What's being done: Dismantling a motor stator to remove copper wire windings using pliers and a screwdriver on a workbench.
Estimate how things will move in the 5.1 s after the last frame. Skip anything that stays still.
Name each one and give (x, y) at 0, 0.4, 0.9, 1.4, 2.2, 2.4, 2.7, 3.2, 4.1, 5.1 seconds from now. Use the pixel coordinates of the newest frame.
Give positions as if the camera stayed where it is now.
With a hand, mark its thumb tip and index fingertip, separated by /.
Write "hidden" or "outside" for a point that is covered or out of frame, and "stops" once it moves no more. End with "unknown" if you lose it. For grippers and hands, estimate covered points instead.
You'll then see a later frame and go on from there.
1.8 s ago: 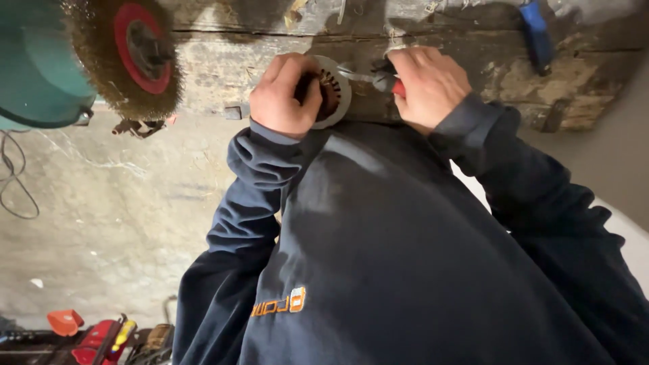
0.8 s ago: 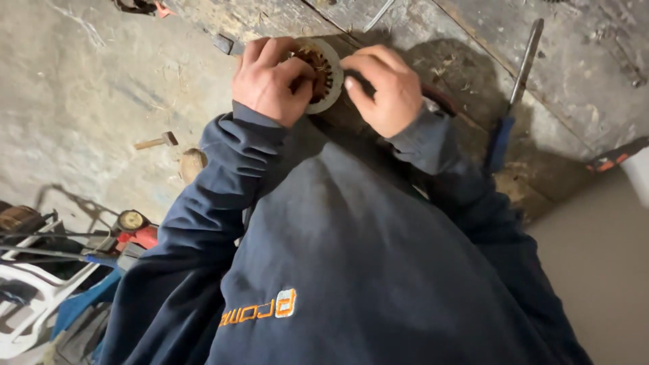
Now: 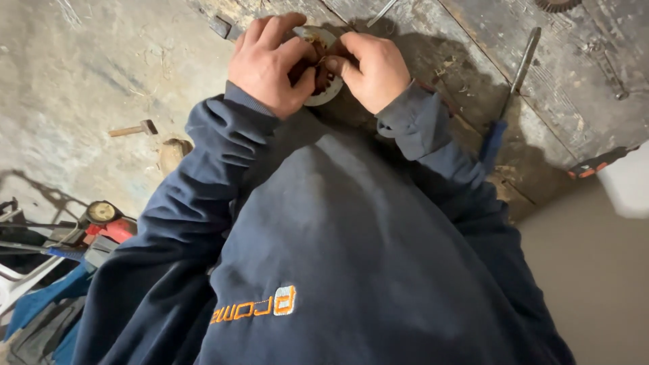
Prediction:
round motor stator: (312, 69) (310, 70) (310, 69) (313, 76) (259, 80) (247, 77) (243, 67) (252, 73) (258, 73) (279, 98)
left hand: (305, 72)/(307, 57) (307, 71)/(310, 57) (308, 73)/(312, 57) (302, 73)/(301, 64) (232, 55)/(237, 44) (242, 56)/(241, 42) (236, 31)/(233, 18) (240, 33)/(239, 22) (256, 42)/(258, 33) (281, 110)/(296, 79)
right hand: (332, 61)/(335, 49) (345, 58)/(339, 48) (341, 52)/(346, 47) (384, 61)/(385, 47) (277, 44)/(283, 40) (265, 38)/(270, 38) (256, 30)/(265, 33) (260, 47)/(269, 37) (279, 51)/(288, 47) unknown

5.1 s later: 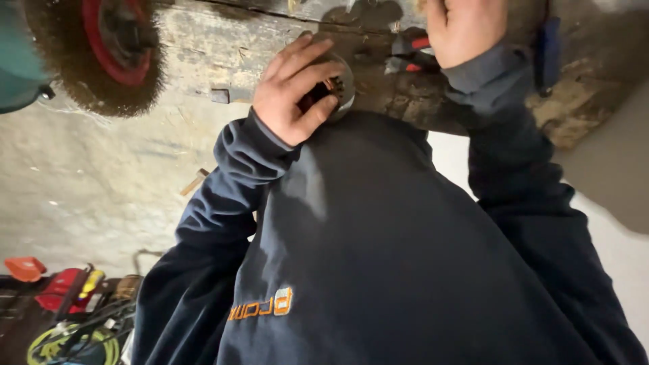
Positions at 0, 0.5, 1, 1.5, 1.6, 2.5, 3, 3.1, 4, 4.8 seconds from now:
red-and-black pliers: (409, 54) (409, 54) (400, 38) (406, 96) (378, 105) (348, 80) (353, 78) (351, 80) (340, 94) (334, 119)
round motor stator: (320, 87) (318, 78) (309, 73) (298, 67) (290, 61) (278, 45) (280, 49) (280, 50) (281, 66) (286, 76)
left hand: (329, 100)/(330, 56) (312, 126)/(310, 48) unknown

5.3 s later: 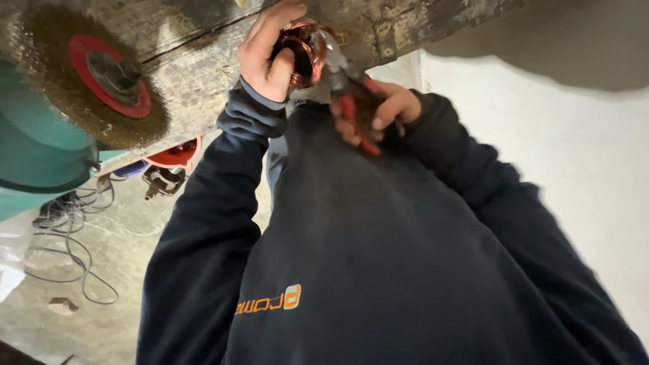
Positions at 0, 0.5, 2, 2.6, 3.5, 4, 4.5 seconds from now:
red-and-black pliers: (348, 91) (365, 92) (325, 49) (329, 53) (341, 59) (349, 70) (346, 64)
round motor stator: (304, 58) (317, 73) (290, 93) (290, 93) (271, 95) (274, 84) (294, 67)
bundle of copper wire: hidden hidden (271, 65) (290, 87) (286, 50) (293, 59) (288, 24)
left hand: (284, 51)/(296, 10) (317, 67)/(329, 31) (269, 37)/(294, 50) (290, 58)/(303, 56) (261, 64)/(269, 36) (298, 68)/(291, 35) (304, 13)/(304, 19)
right hand: (380, 131)/(336, 113) (403, 128)/(365, 119) (331, 55)/(304, 24) (335, 54)/(304, 18) (374, 65)/(337, 36) (367, 86)/(344, 34) (365, 82)/(352, 33)

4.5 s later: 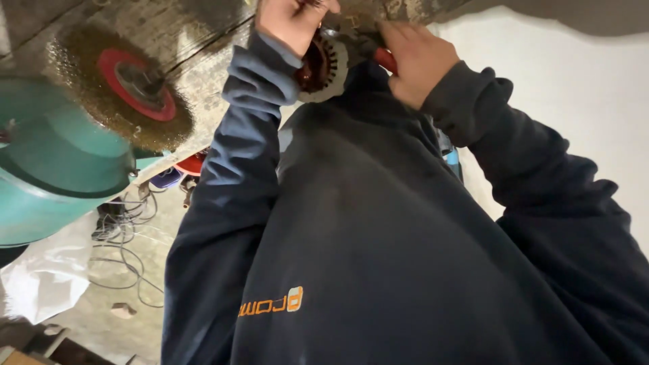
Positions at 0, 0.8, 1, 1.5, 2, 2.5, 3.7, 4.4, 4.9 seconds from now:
red-and-black pliers: (375, 53) (368, 61) (381, 72) (396, 90) (388, 94) (394, 102) (390, 93) (391, 98) (393, 98)
round motor stator: (317, 67) (317, 67) (317, 67) (363, 74) (349, 91) (340, 96) (353, 73) (362, 75) (355, 84)
bundle of copper wire: (312, 8) (323, 30) (413, 16) stops
left hand: outside/(331, 2) (351, 15)/(349, 2) (337, 33)/outside (345, 64)/(345, 42) (343, 68)/(344, 48) (338, 68)/(341, 54) (340, 49)/(340, 35) (350, 59)/(349, 42) (344, 58)/(343, 43)
right hand: (394, 73)/(383, 17) (383, 83)/(379, 54) (403, 103)/(394, 81) (434, 124)/(383, 113) (398, 116)/(404, 62) (405, 135)/(382, 117) (396, 128)/(384, 107) (397, 123)/(400, 72) (413, 133)/(374, 109)

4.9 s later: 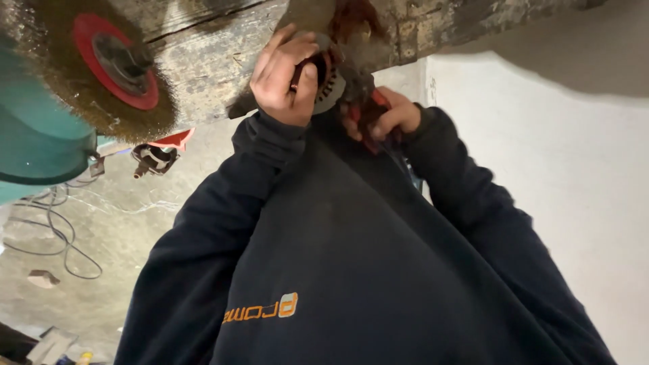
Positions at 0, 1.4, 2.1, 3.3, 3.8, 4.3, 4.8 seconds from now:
red-and-black pliers: (362, 101) (371, 95) outside outside stops
round motor stator: (315, 79) (324, 64) (373, 60) (380, 49) (382, 51) (371, 48) (320, 24)
bundle of copper wire: (357, 20) (357, 20) (357, 20) outside (459, 14) (474, 15) (398, 93)
left hand: (310, 57)/(309, 43) (336, 64)/(327, 22) (377, 36)/outside (406, 50)/outside (402, 58)/(388, 13) (398, 53)/(379, 14) (408, 105)/(413, 79)
right hand: (382, 136)/(345, 111) (374, 137)/(353, 110) outside outside/(408, 2) outside/(455, 6) outside/(480, 20) (373, 106)/(354, 79)

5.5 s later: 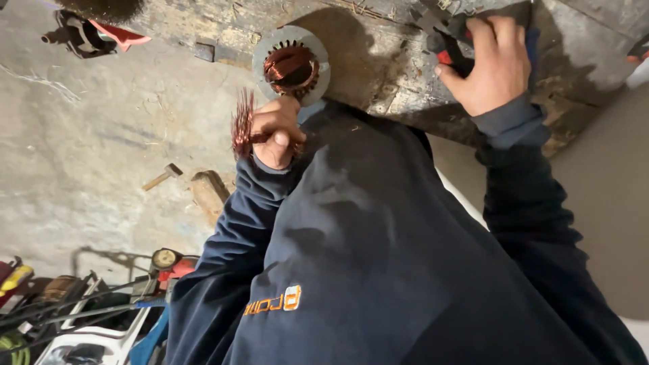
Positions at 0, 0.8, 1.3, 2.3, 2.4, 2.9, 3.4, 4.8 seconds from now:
red-and-black pliers: (448, 43) (396, 118) (370, 111) (359, 98) (364, 93) (368, 108) (357, 104) (354, 104)
bundle of copper wire: (253, 132) (276, 138) (283, 125) (276, 106) (277, 106) (258, 99) (239, 101) (102, 105)
left hand: (283, 134)/(297, 137) (308, 133)/(300, 123) (312, 121)/(311, 137) (304, 114)/(294, 124) (304, 114)/(290, 125) (292, 92)/(299, 124) (260, 95)/(279, 128) (97, 94)/(105, 92)
right hand: (451, 72)/(473, 35) (413, 156)/(377, 129) (394, 130)/(353, 123) (382, 101)/(376, 74) (383, 93)/(374, 64) (391, 124)/(356, 125) (373, 132)/(353, 124) (372, 118)/(349, 88)

